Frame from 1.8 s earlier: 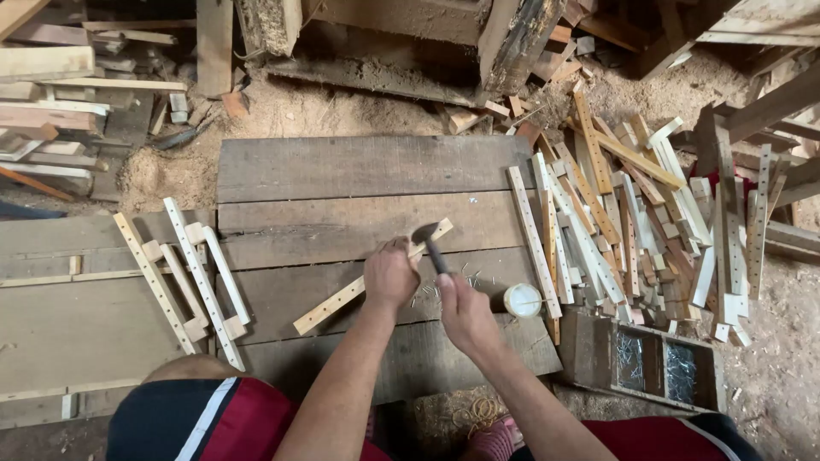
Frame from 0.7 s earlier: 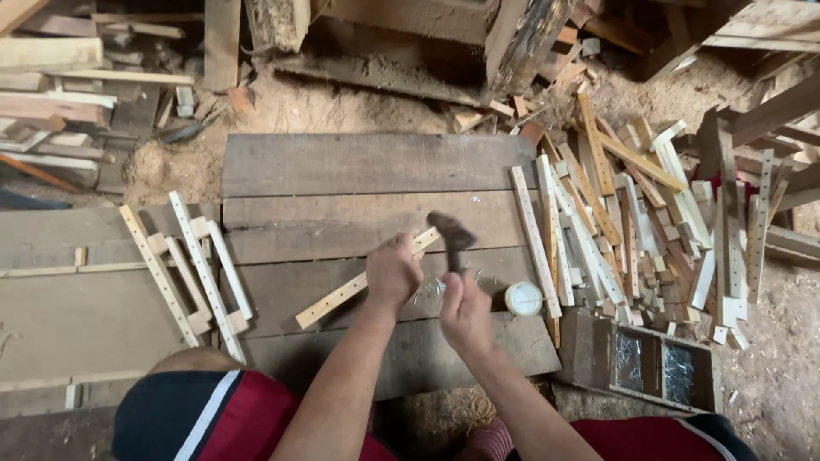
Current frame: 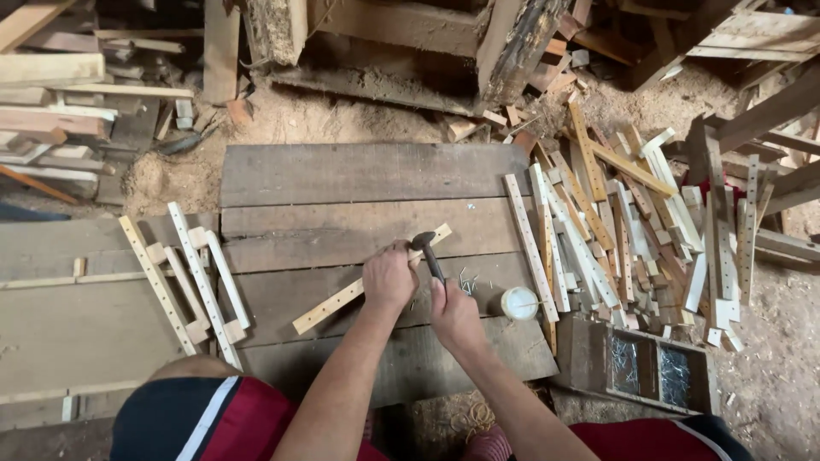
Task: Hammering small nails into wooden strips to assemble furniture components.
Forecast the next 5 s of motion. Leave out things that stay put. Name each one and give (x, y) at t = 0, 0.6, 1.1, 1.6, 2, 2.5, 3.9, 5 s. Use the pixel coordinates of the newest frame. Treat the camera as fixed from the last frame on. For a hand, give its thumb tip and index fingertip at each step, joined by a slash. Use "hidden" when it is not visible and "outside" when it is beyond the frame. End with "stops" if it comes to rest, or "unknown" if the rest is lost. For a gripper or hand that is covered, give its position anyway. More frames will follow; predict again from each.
dark metal hammer: (433, 265) (484, 268) (484, 268) (484, 268) (484, 268) (484, 268) (430, 256) (420, 260)
drilled tan wooden strip with handle: (372, 278) (393, 266) (391, 247) (363, 272) stops
left hand: (411, 259)/(407, 251) (390, 228)/(381, 231) (424, 262)/(435, 252) (399, 260)/(393, 251) (408, 256)/(407, 243) (402, 247)/(406, 245) (400, 250)/(402, 245) (401, 256)/(397, 254)
right hand: (434, 282)/(440, 296) (432, 294)/(446, 284) (481, 234)/(456, 249) (435, 288)/(437, 289) (432, 255)/(432, 254) (429, 254)/(430, 256) (439, 279)/(428, 287) (435, 281)/(430, 294)

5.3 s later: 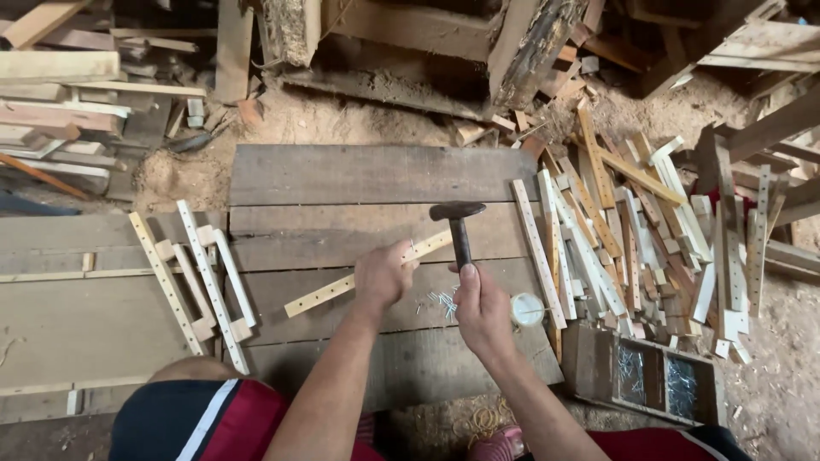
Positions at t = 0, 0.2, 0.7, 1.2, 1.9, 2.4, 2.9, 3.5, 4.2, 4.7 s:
dark metal hammer: (461, 246) (466, 258) (447, 266) (447, 262) (439, 265) (445, 259) (446, 259) (449, 253) (441, 262) (457, 285)
drilled tan wooden strip with handle: (369, 273) (369, 271) (370, 272) (368, 270) (372, 273) (368, 272) (368, 269) (368, 271) (368, 270) (395, 284)
left hand: (414, 262)/(408, 253) (414, 261)/(412, 241) (413, 256)/(416, 246) (416, 258)/(416, 250) (412, 259)/(412, 250) (410, 254)/(409, 252) (412, 253)/(402, 233) (416, 257)/(405, 244) (413, 256)/(404, 239) (393, 232)/(415, 241)
right hand: (468, 271)/(448, 274) (478, 276)/(457, 284) (455, 284)/(441, 293) (451, 284)/(440, 293) (444, 285)/(438, 296) (447, 283)/(439, 289) (446, 280)/(439, 285) (449, 274)/(451, 288) (433, 285)/(437, 298) (461, 308)/(468, 296)

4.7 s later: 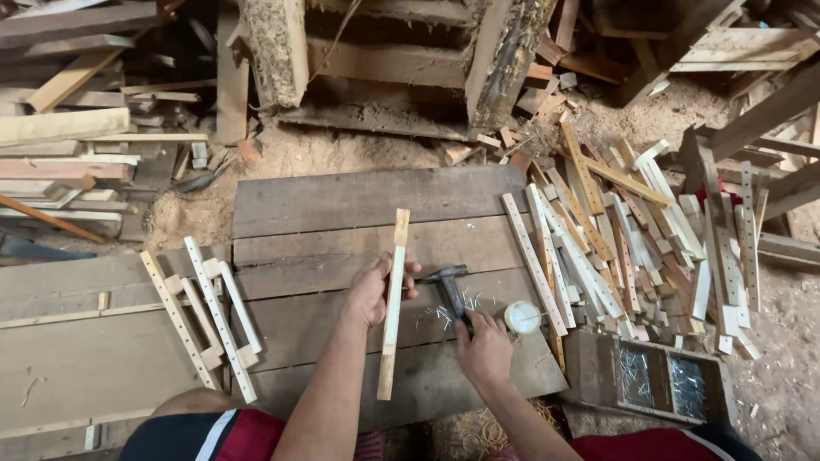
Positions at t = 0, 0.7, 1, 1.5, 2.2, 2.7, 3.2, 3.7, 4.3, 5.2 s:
drilled tan wooden strip with handle: (393, 303) (332, 294) (248, 304) (204, 321) (218, 303) stops
short pale wooden strip: hidden hidden hidden hidden (587, 258) (595, 264) (598, 251) (438, 280) (374, 312) (374, 290)
left hand: (389, 254)/(410, 261) (345, 261)/(328, 260) (278, 285)/(236, 286) (249, 288)/(197, 284) (493, 275)/(492, 268) (549, 281)/(541, 274) (524, 264)/(518, 259) (439, 258)/(439, 254) (408, 296)/(403, 286) (405, 274)/(400, 265)
right hand: (460, 323)/(467, 311) (358, 345)/(353, 341) (285, 354)/(283, 338) (277, 351)/(273, 346) (509, 280)/(508, 270) (581, 289)/(590, 279) (587, 268)/(596, 272) (478, 299)/(482, 301) (459, 329)/(459, 330) (448, 326)/(451, 328)

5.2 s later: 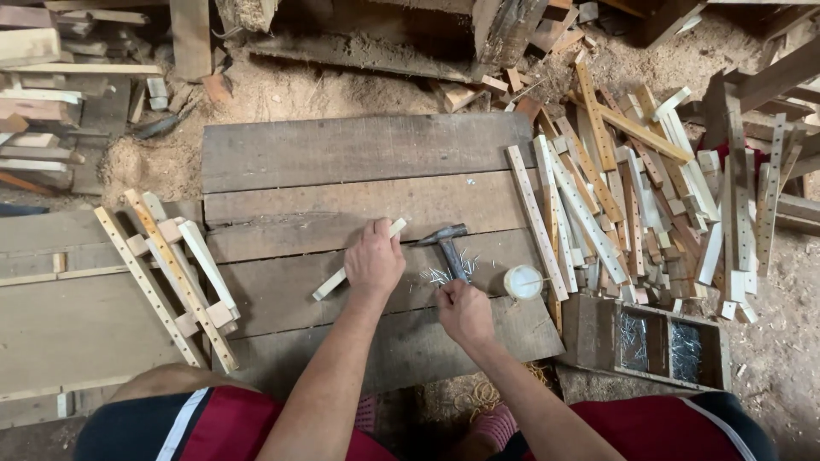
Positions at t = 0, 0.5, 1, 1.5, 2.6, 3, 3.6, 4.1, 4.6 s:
dark metal hammer: (454, 261) (454, 261) (454, 261) (454, 261) (455, 239) (426, 235) (434, 232) stops
right hand: (440, 293)/(443, 295) (441, 296)/(444, 293) (442, 299)/(446, 299) (418, 251)/(421, 240) (461, 260)/(451, 266) (437, 263)/(428, 264) (441, 255)/(431, 259) (435, 251)/(435, 267) (439, 250)/(437, 266)

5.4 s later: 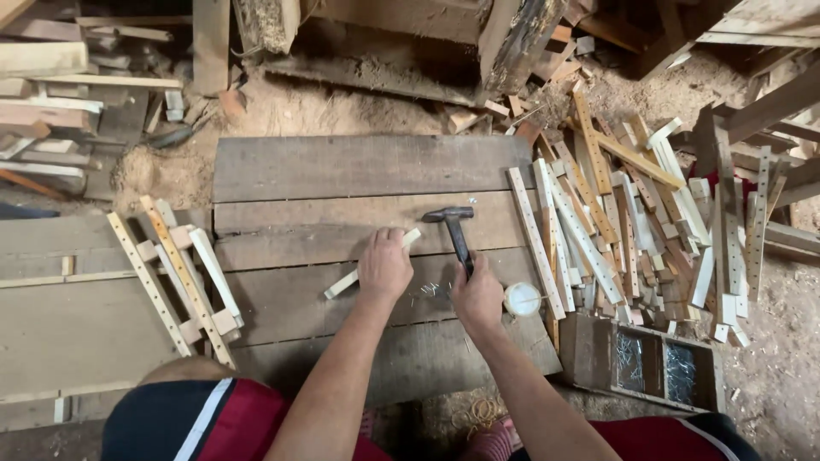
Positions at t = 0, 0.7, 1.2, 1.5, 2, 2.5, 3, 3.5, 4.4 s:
dark metal hammer: (460, 245) (457, 240) (457, 240) (458, 243) (457, 238) (434, 264) (431, 253) (435, 263) (466, 245)
short pale wooden strip: (373, 264) (372, 264) (373, 265) (373, 265) (372, 263) (371, 266) (372, 267) (369, 266) (385, 237)
left hand: (405, 249)/(401, 241) (407, 247)/(409, 233) (412, 250)/(415, 245) (405, 241)/(409, 236) (404, 244)/(410, 235) (406, 242)/(406, 237) (400, 248)/(399, 235) (400, 243)/(400, 231) (368, 220)/(371, 221)
right hand: (459, 265)/(470, 257) (441, 280)/(441, 281) (420, 248)/(424, 236) (451, 257)/(469, 250) (461, 264)/(455, 261) (443, 286)/(434, 291) (438, 275)/(434, 289) (440, 281)/(437, 290) (435, 271)/(445, 251)

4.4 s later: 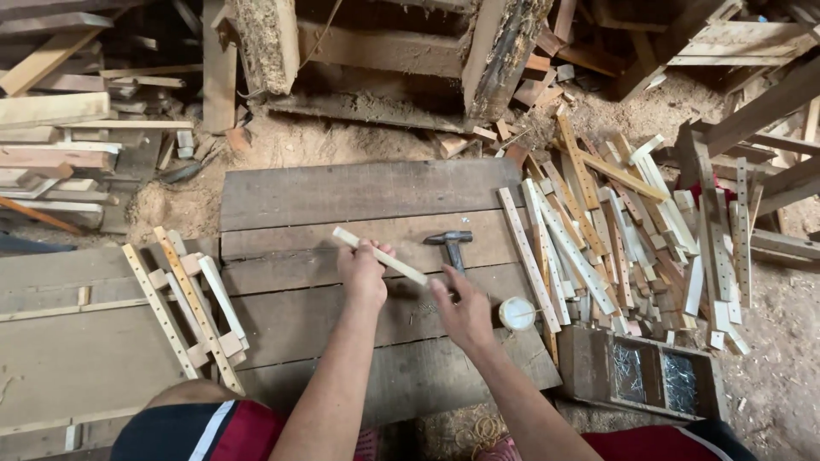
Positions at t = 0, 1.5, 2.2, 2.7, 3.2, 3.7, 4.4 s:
dark metal hammer: (457, 262) (457, 262) (457, 262) (458, 262) (442, 270) (454, 264) (443, 266)
short pale wooden strip: (381, 256) (380, 284) stops
left hand: (364, 241)/(367, 241) (415, 275)/(411, 265) (419, 267)/(420, 263) (413, 258)/(417, 257) (416, 263)/(417, 258) (418, 265)/(416, 258) (413, 278)/(413, 266)
right hand: (428, 285)/(437, 265) (441, 301)/(444, 294) (423, 272)/(433, 255) (453, 280)/(468, 283) (448, 294)/(444, 293) (458, 296)/(448, 300) (444, 291)/(444, 299)

